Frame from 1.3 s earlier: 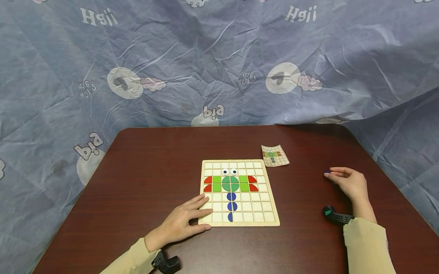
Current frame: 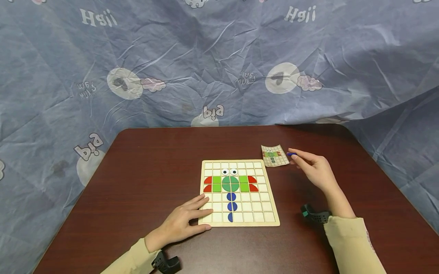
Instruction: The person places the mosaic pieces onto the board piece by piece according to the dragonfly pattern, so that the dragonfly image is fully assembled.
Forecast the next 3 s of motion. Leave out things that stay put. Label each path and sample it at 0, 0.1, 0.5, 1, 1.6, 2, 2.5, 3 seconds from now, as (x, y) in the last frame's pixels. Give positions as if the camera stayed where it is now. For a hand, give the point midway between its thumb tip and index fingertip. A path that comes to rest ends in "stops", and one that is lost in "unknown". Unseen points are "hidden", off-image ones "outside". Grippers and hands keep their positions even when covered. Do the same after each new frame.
blue semicircle mosaic piece: (291, 155) (289, 155) (276, 163) (259, 179) (243, 200) (237, 211) (235, 217) (235, 217)
right hand: (297, 153) (295, 153) (283, 162) (264, 177) (248, 198) (241, 210) (240, 215) (241, 217)

